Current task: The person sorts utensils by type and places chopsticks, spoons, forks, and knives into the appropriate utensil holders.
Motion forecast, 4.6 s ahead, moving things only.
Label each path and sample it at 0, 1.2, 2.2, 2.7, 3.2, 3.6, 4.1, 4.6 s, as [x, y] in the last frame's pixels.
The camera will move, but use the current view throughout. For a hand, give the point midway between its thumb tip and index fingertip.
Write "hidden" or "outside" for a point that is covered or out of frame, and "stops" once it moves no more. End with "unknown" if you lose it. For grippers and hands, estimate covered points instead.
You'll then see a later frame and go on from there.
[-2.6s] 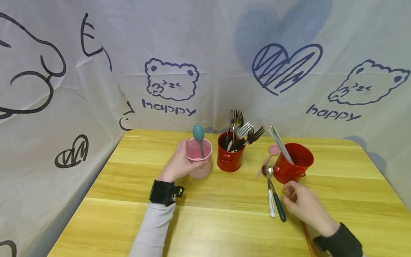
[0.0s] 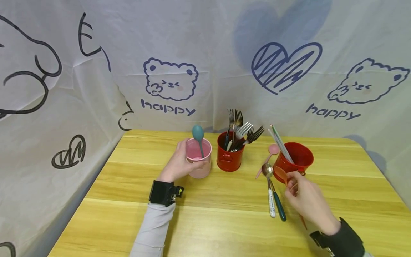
orange plastic spoon: [292, 193] [223, 150] [189, 145] stops
right hand: [281, 181] [221, 143] [209, 133] [214, 154] [226, 167] [243, 172] [264, 177] [267, 182]

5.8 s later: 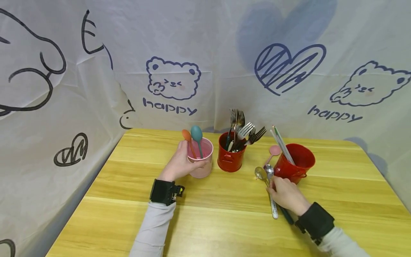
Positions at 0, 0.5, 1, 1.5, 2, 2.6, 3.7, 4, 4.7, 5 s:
gold spoon with dark green handle: [274, 196] [274, 197] [268, 196] [253, 183] [234, 159] [218, 130] [196, 144] stops
right hand: [264, 187] [264, 188] [257, 187] [244, 176] [228, 154] [215, 126] [214, 154] [220, 165] [244, 175] [254, 177]

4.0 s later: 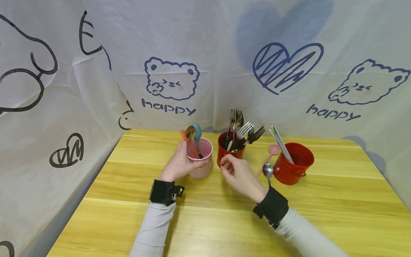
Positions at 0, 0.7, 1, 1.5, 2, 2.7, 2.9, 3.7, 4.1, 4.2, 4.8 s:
silver spoon with white handle: [270, 184] [270, 184] [270, 184] [271, 191] [271, 191] [275, 192] [276, 192] [275, 193] [270, 186] [268, 184] [247, 164]
right hand: [219, 164] [244, 175] [253, 177] [263, 181] [265, 187] [267, 186] [268, 187] [266, 184] [262, 178] [260, 176] [241, 159]

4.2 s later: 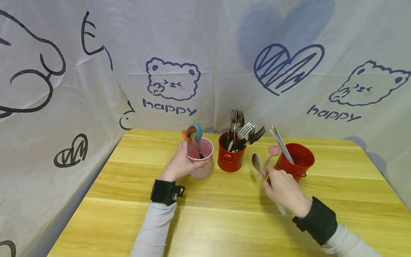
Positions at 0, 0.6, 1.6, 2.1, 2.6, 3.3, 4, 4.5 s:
silver spoon with white handle: [268, 184] [248, 165] [214, 131] [208, 144] [204, 145] stops
right hand: [260, 176] [241, 159] [212, 131] [209, 141] [213, 149] [230, 163] [250, 163] [252, 171]

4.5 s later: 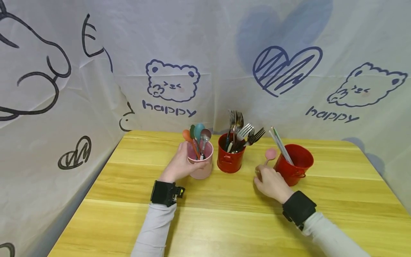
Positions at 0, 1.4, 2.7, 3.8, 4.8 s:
pink plastic spoon: [265, 166] [258, 180] [257, 189] [221, 151] [204, 145]
right hand: [251, 172] [254, 179] [253, 190] [218, 151] [210, 141]

